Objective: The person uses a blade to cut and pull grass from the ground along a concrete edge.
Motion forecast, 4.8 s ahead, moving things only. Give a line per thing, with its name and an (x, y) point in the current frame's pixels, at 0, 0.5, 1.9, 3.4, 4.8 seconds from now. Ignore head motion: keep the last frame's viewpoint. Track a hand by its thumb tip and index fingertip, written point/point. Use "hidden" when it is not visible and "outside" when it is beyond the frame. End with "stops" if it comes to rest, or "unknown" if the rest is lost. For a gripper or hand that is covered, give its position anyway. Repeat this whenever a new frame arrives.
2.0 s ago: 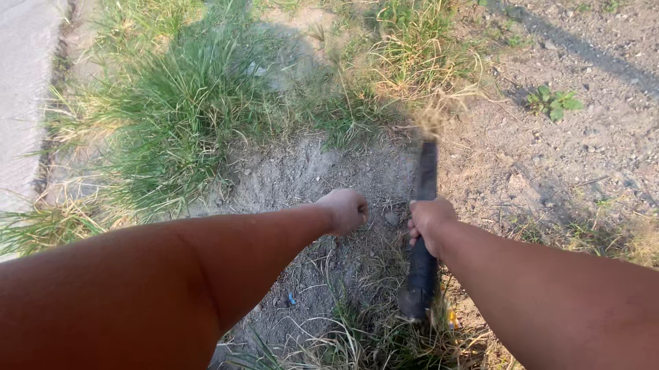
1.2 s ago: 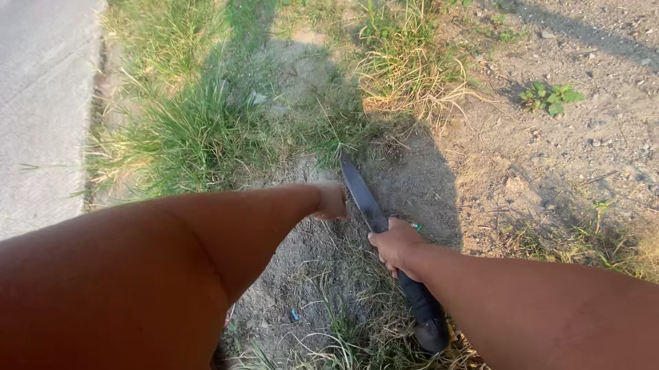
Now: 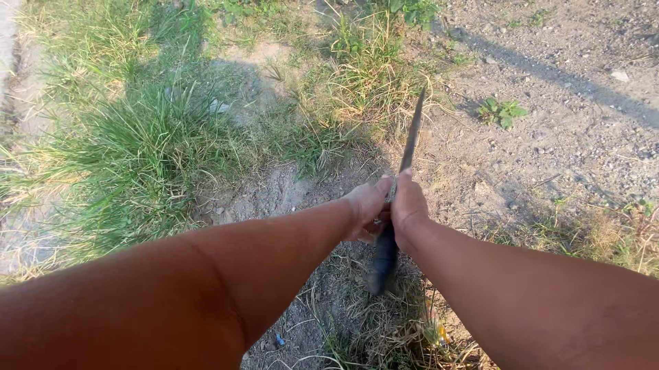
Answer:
machete with black handle: (398, 190) (308, 227) (298, 185) (261, 203) (258, 207)
small clump of green grass: (314, 146) (314, 146) (314, 146) (314, 146) (328, 161)
left hand: (385, 178)/(390, 198) (309, 243)/(307, 240) (297, 199)/(291, 192) (260, 210)/(256, 203) (254, 222)/(251, 215)
right hand: (406, 173)/(390, 189) (343, 200)/(342, 212) (305, 195)/(320, 190) (307, 178)/(300, 158) (335, 152)/(336, 133)

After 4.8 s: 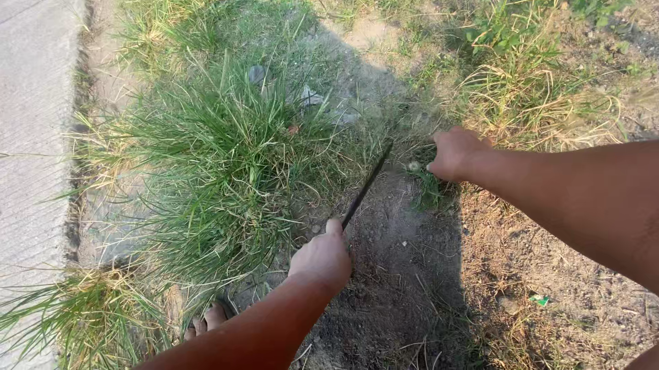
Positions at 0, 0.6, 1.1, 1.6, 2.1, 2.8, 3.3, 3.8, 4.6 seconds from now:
machete with black handle: (342, 228) (332, 205) (356, 219) (338, 211) (325, 198) (331, 201) (335, 225) (316, 200) (350, 229)
left hand: (338, 248)/(333, 235) (333, 214)/(328, 206) (351, 220)/(344, 225) (337, 208)/(330, 215) (334, 207)/(330, 213) (336, 209)/(329, 215) (332, 222)/(327, 224) (330, 214)/(328, 220) (348, 235)/(338, 235)
right hand: (435, 167)/(435, 141) (385, 185)/(373, 152) (421, 153)/(423, 142) (426, 154)/(428, 148) (423, 154)/(427, 142) (428, 158)/(435, 151) (427, 160)/(436, 159) (433, 162)/(440, 163) (411, 189)/(439, 165)

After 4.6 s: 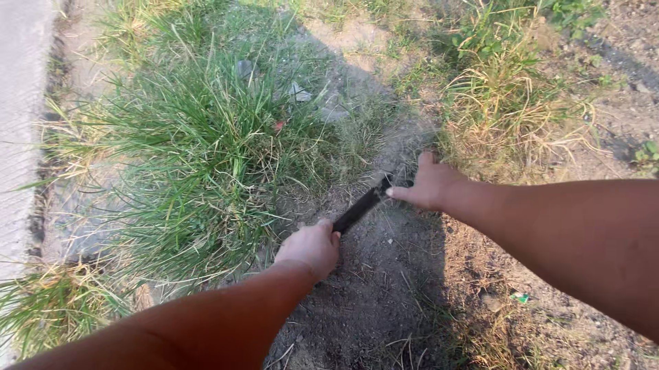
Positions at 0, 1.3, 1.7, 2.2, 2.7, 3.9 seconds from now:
machete with black handle: (338, 228) (321, 225) (314, 213) (345, 207) (335, 177) (353, 224)
small clump of green grass: (417, 175) (432, 164) (439, 161) (413, 161) (448, 146) (457, 152)
left hand: (335, 234)/(326, 235) (325, 231)/(322, 234) (316, 220)/(309, 221) (347, 214)/(335, 216) (342, 186)/(334, 196) (356, 228)/(348, 227)
right hand: (399, 189)/(427, 166) (423, 177)/(439, 175) (451, 192)/(463, 187) (411, 185)/(415, 139) (437, 158)/(449, 160) (448, 160)/(464, 162)

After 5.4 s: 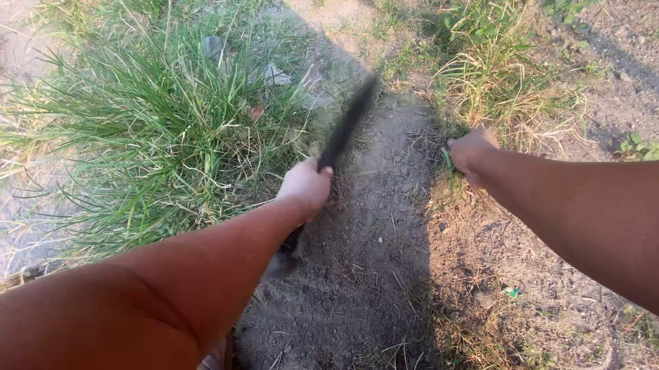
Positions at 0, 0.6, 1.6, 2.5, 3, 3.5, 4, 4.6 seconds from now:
machete with black handle: (324, 168) (351, 189) (360, 201) (354, 180) (319, 198) (368, 195) (359, 178) (354, 183)
small clump of green grass: (453, 147) (455, 149) (463, 154) (467, 150) (424, 139) (458, 164) (469, 169) (521, 250)
left hand: (329, 173)/(324, 181) (354, 196)/(348, 195) (356, 199)/(348, 198) (350, 192)/(345, 187) (322, 206)/(316, 204) (366, 190)/(357, 193) (362, 187)/(354, 185) (359, 195)/(348, 191)
right hand: (450, 142)/(457, 151) (451, 139)/(461, 153) (459, 147)/(458, 156) (456, 148)/(477, 146) (415, 160)/(436, 122) (444, 150)/(450, 164) (455, 161)/(463, 175) (483, 255)/(491, 216)

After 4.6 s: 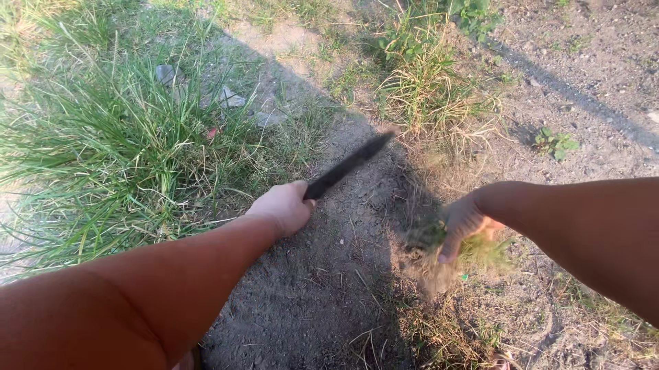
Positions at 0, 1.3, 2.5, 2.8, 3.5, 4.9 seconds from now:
machete with black handle: (310, 192) (327, 207) (330, 192) (351, 214) (327, 189) (365, 247)
small clump of green grass: (453, 236) (446, 220) (446, 220) (446, 220) (446, 220) (471, 245)
left hand: (315, 202)/(306, 200) (328, 217)/(324, 217) (335, 198)/(327, 200) (354, 223)/(345, 219) (340, 186)/(334, 193) (356, 244)/(347, 243)
right hand: (434, 249)/(439, 214) (417, 177)/(428, 182) (435, 176)/(442, 179) (445, 192)/(445, 184) (438, 180)/(463, 162) (454, 206)/(465, 215)

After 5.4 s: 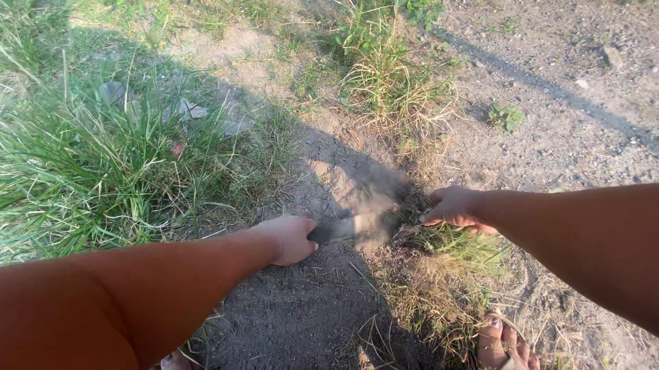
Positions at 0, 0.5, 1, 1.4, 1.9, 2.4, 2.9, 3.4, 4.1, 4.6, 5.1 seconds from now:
machete with black handle: (322, 232) (304, 184) (285, 199) (280, 209) (272, 189) (242, 207) (293, 181) (334, 190) (324, 200) (378, 143) (358, 201)
small clump of green grass: (449, 236) (455, 256) (438, 235) stops
left hand: (316, 234)/(311, 227) (300, 205)/(296, 201) (271, 201)/(268, 201) (268, 212)/(261, 209) (264, 204)/(259, 203) (238, 219)/(235, 215) (301, 189)/(294, 194) (340, 200)/(329, 201) (334, 206)/(321, 208) (374, 161)/(364, 158) (353, 211)/(348, 208)
right hand: (424, 218)/(427, 205) (426, 230)/(427, 221) (398, 206)/(421, 172) (386, 204)/(405, 170) (388, 204)/(389, 169) (375, 194)/(372, 166) (411, 198)/(416, 181) (441, 176)/(456, 158) (398, 164)/(431, 142) (413, 159)/(416, 173) (432, 209)/(430, 203)

